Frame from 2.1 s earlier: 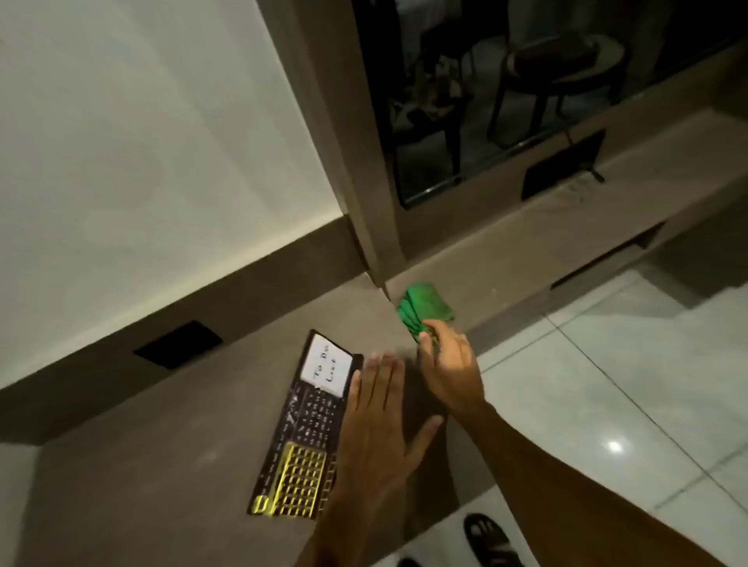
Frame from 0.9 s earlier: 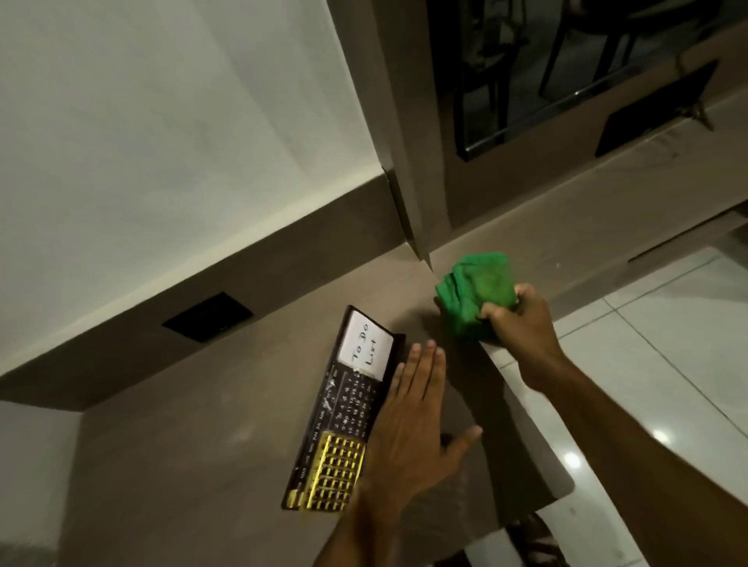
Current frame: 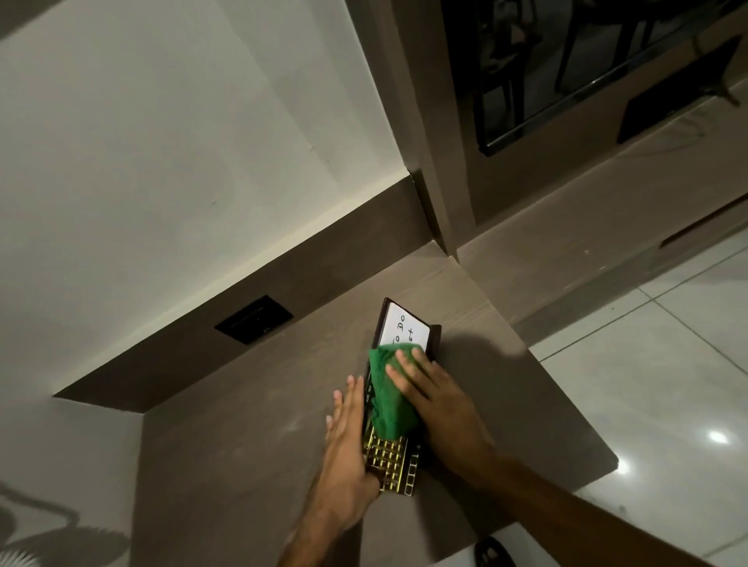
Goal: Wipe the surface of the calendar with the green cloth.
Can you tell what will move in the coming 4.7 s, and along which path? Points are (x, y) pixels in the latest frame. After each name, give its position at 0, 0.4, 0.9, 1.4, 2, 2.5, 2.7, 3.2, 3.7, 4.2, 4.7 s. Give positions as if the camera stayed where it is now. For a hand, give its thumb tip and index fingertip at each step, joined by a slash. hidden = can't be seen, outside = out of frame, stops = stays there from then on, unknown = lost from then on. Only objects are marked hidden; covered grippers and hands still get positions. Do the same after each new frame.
green cloth: (394, 388) (410, 400) (404, 422) (390, 424) (397, 401) (382, 440) (394, 405) (374, 457) (381, 415) (400, 388) (392, 348)
left hand: (377, 465)/(353, 374) (396, 467)/(352, 371) (401, 459)/(351, 369) (403, 462)/(353, 371) (391, 466)/(362, 376) (407, 461)/(373, 387) (384, 486)/(362, 384) (373, 502)/(373, 413) (363, 493)/(368, 419) (370, 456)/(357, 373) (368, 450)/(358, 363)
right hand: (415, 414)/(391, 364) (424, 440)/(397, 384) (416, 459)/(384, 407) (400, 451)/(373, 407) (415, 431)/(386, 384) (405, 465)/(361, 440) (410, 426)/(376, 396) (399, 480)/(355, 462) (403, 442)/(366, 411) (421, 418)/(387, 372) (401, 356)/(378, 330)

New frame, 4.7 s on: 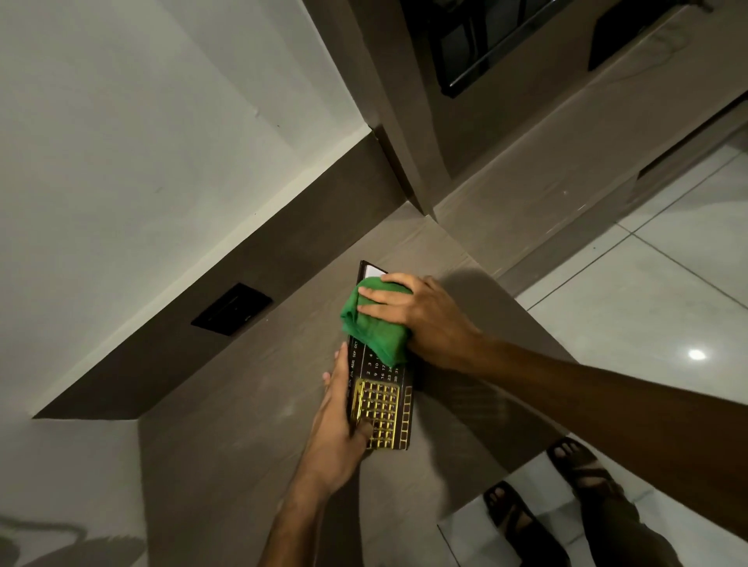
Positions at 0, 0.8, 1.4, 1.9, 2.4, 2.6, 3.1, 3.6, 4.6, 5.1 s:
green cloth: (376, 319) (383, 323) (406, 361) (414, 337) (421, 281) (409, 372) (410, 339) (417, 302) (431, 288) (427, 328)
right hand: (387, 325)/(359, 303) (407, 356)/(374, 303) (425, 400)/(402, 344) (419, 388)/(403, 325) (425, 326)/(419, 265) (417, 417)/(403, 358) (415, 383)/(404, 323) (414, 348)/(416, 285) (454, 315)/(421, 280) (432, 379)/(416, 333)

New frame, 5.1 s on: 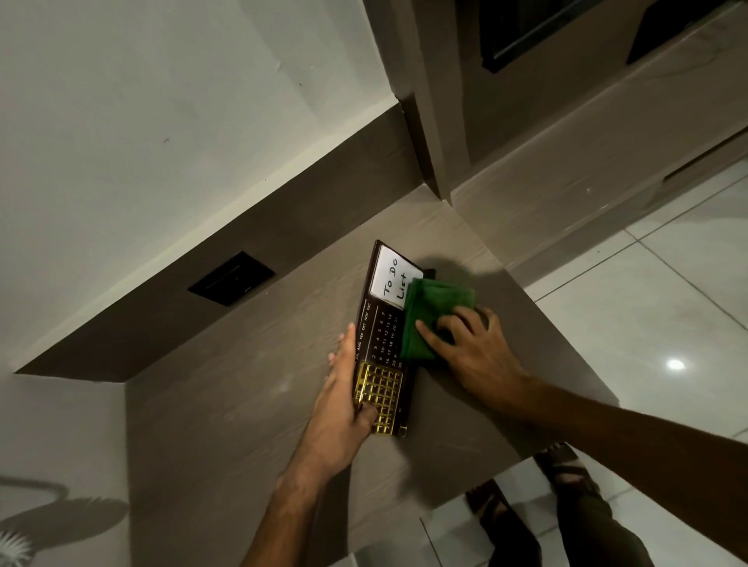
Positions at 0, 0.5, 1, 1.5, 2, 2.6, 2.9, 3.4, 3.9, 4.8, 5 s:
green cloth: (435, 316) (424, 326) (425, 317) (415, 337) (433, 353) (428, 328) (437, 268) (428, 286) (419, 378) (427, 282) (447, 219)
right hand: (436, 368)/(424, 320) (426, 379)/(408, 324) (422, 369)/(409, 309) (442, 352)/(412, 319) (451, 417)/(406, 385) (447, 364)/(409, 335) (438, 317)/(417, 270) (439, 323)/(413, 287) (440, 430)/(401, 392) (433, 331)/(408, 293) (444, 246)/(426, 210)

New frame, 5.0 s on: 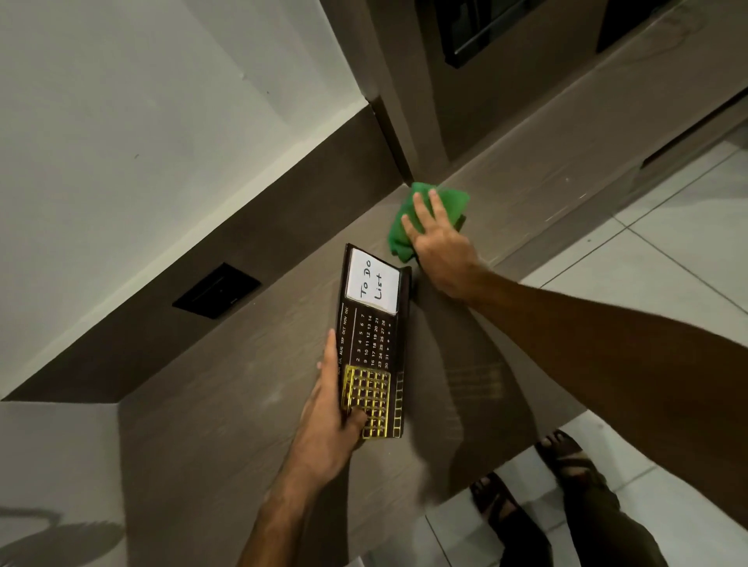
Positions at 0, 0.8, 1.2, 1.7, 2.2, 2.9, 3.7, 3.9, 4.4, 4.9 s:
green cloth: (425, 217) (421, 237) (423, 313) (411, 243) (362, 319) (407, 231) (382, 298) (375, 264) (382, 347) (403, 416)
left hand: (360, 411)/(326, 329) (363, 408)/(327, 326) (363, 407)/(327, 327) (357, 401)/(319, 320) (352, 405)/(327, 326) (356, 401)/(325, 320) (358, 403)/(323, 317) (356, 402)/(322, 318) (360, 398)/(324, 317) (359, 400)/(313, 321)
right hand: (425, 245)/(404, 210) (421, 287)/(395, 248) (431, 371)/(396, 336) (408, 282)/(390, 247) (386, 374)/(344, 333) (407, 271)/(382, 237) (400, 345)/(368, 296) (385, 292)/(361, 247) (402, 381)/(363, 348) (436, 427)/(401, 408)

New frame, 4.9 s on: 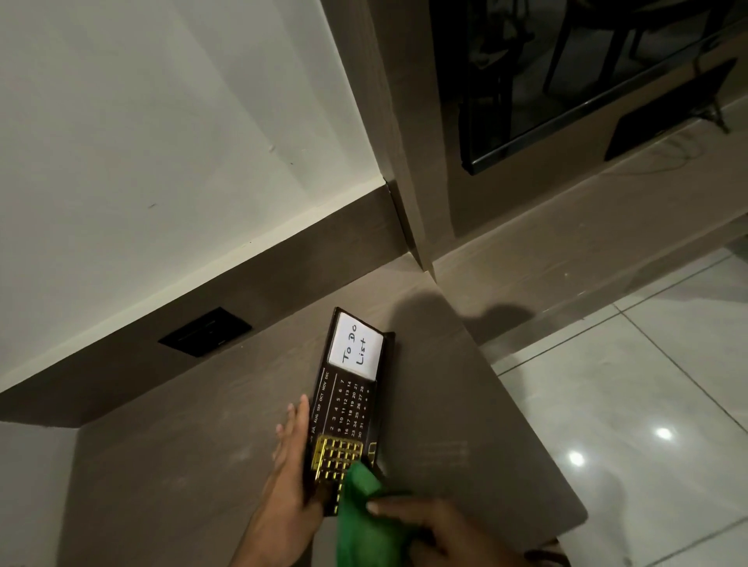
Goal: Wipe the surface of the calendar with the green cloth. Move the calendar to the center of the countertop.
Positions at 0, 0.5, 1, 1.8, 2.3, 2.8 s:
green cloth: (372, 520) (491, 284) (477, 288) stops
desk calendar with To Do List note: (348, 409) (339, 416) (339, 416) (335, 413) (283, 425) (282, 396)
left hand: (330, 485)/(295, 393) (488, 405)/(445, 348) (487, 405)/(445, 356) (373, 485)/(304, 394) (267, 484)/(192, 432) (271, 450)/(197, 392)
right hand: (405, 537)/(371, 509) (512, 306)/(502, 275) (470, 328)/(466, 293) (376, 393)/(355, 322) (365, 426)/(354, 374) (360, 403)/(352, 359)

